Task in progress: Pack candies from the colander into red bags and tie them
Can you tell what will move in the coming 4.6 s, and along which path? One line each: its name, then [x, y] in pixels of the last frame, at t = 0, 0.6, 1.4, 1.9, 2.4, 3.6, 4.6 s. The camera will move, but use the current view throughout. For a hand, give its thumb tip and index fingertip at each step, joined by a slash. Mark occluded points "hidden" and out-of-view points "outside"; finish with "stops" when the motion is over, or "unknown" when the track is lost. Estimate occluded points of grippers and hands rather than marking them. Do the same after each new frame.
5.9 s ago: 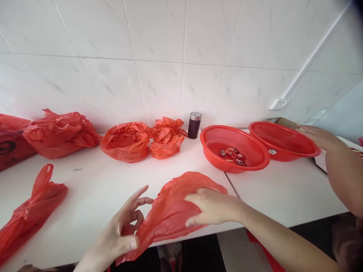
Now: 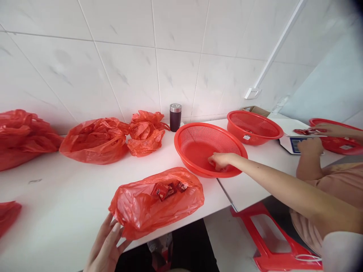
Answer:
thin red plastic bag: [157, 202] [148, 206] [142, 214] [131, 199] [99, 252] [141, 187] [134, 202]
few wrapped candies: [214, 164] [156, 197] [176, 196] hidden hidden hidden hidden
left hand: [117, 222]/[115, 207] [125, 221]/[128, 211] [86, 235]/[94, 236] unknown
right hand: [219, 171]/[215, 166] [160, 208]/[156, 202] [184, 186]/[180, 184] [195, 156]/[188, 161] [163, 137]/[139, 115] [142, 155]/[134, 157] [163, 169]/[160, 171]

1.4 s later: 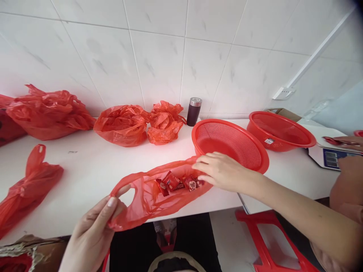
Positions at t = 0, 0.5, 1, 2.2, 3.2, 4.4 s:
thin red plastic bag: [162, 193] [159, 176] [155, 204] [165, 169] [153, 183] [156, 166]
right hand: [200, 176]/[196, 174] [222, 146]/[213, 151] [211, 117]/[195, 93] [169, 139]/[161, 140] [179, 158]/[177, 159] [174, 155]/[174, 155]

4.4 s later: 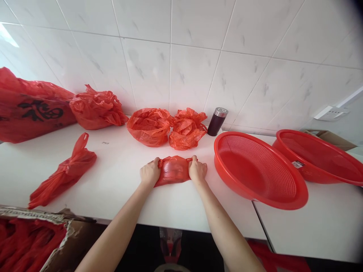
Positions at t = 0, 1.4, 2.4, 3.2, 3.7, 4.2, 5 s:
thin red plastic bag: [173, 170] [172, 187] [178, 181] [159, 168] [82, 179] [67, 177] [45, 173]
flat red tote bag: [65, 175] [65, 175] [65, 175] [65, 175] [65, 175] [65, 175] [61, 165]
left hand: [158, 165]/[161, 163] [147, 178]/[149, 188] [176, 166]/[181, 167] [162, 153]/[158, 154] [93, 162]/[83, 162] unknown
right hand: [193, 162]/[192, 162] [200, 161]/[198, 160] [188, 159]/[177, 163] [185, 163]/[183, 164] [183, 166]/[182, 166] stops

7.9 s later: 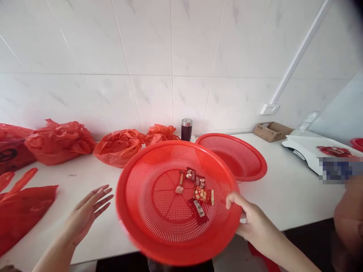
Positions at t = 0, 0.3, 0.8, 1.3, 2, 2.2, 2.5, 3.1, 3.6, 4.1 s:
red plastic colander: [178, 201] [210, 177] [208, 181] stops
bunch of crumpled red plastic bags: [158, 138] [158, 138] [158, 138] [158, 138] [150, 158] [148, 148] [128, 167] [132, 170] [143, 157] [157, 108]
left hand: [111, 193]/[118, 187] [117, 194]/[122, 193] [132, 201]/[134, 201] [135, 203]/[139, 203] [137, 201]/[140, 200] [135, 199]/[137, 197] [117, 178]/[131, 171] [122, 182]/[127, 176] [116, 178]/[116, 175] [115, 189]/[115, 187]
right hand: [223, 222]/[231, 214] [238, 207]/[238, 201] [183, 185]/[180, 174] [167, 130]/[166, 130] [157, 151]/[159, 145] [152, 133]/[154, 134] [134, 142]/[136, 144] [135, 173]/[139, 165] [161, 138]/[162, 139] [162, 108]/[164, 106]

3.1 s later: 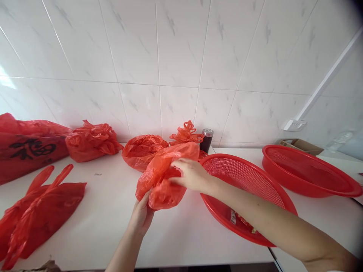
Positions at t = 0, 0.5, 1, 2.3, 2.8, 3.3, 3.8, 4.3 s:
bunch of crumpled red plastic bags: [164, 178] [175, 166] [193, 118] [140, 156] [168, 125] [147, 140] stops
thin red plastic bag: hidden hidden hidden [177, 162] [226, 139] [213, 177] [164, 183] [152, 213]
left hand: [153, 188]/[155, 182] [144, 183]/[144, 179] [142, 194]/[142, 192] [138, 174]/[133, 173] [165, 120]/[154, 116] [196, 183]/[198, 184] [154, 183]/[151, 186] [123, 195]/[133, 191]
right hand: [171, 181]/[173, 173] [204, 150]/[202, 150] [206, 120]/[205, 118] [199, 139]/[196, 137] [252, 116]/[252, 112] [225, 149]/[224, 154] [203, 165]/[194, 170] [188, 235]/[174, 214]

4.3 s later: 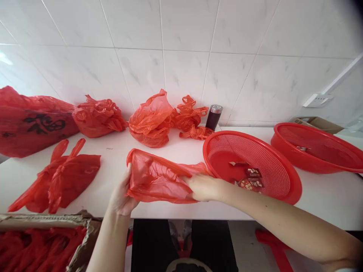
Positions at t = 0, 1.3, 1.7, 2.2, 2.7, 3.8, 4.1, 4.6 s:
thin red plastic bag: [162, 179] [191, 211] [189, 191] [198, 212] [180, 196] stops
handful of wrapped candies: [247, 183] [238, 165] [242, 154] [189, 198] [183, 191] stops
few wrapped candies: hidden [246, 180] [246, 180] [246, 180] [246, 180] [251, 179] [252, 182] [248, 167]
left hand: [134, 163]/[143, 161] [166, 173]/[160, 164] [164, 181]/[157, 171] [173, 193]/[168, 172] [160, 188]/[153, 172] [161, 201]/[153, 184] [163, 201]/[153, 183] [155, 203]/[140, 185]
right hand: [194, 197]/[181, 182] [240, 176]/[233, 158] [240, 159]/[235, 152] [194, 204]/[183, 194] [192, 180]/[186, 185] [244, 174]/[241, 172] [253, 191]/[243, 179] [248, 175]/[242, 163]

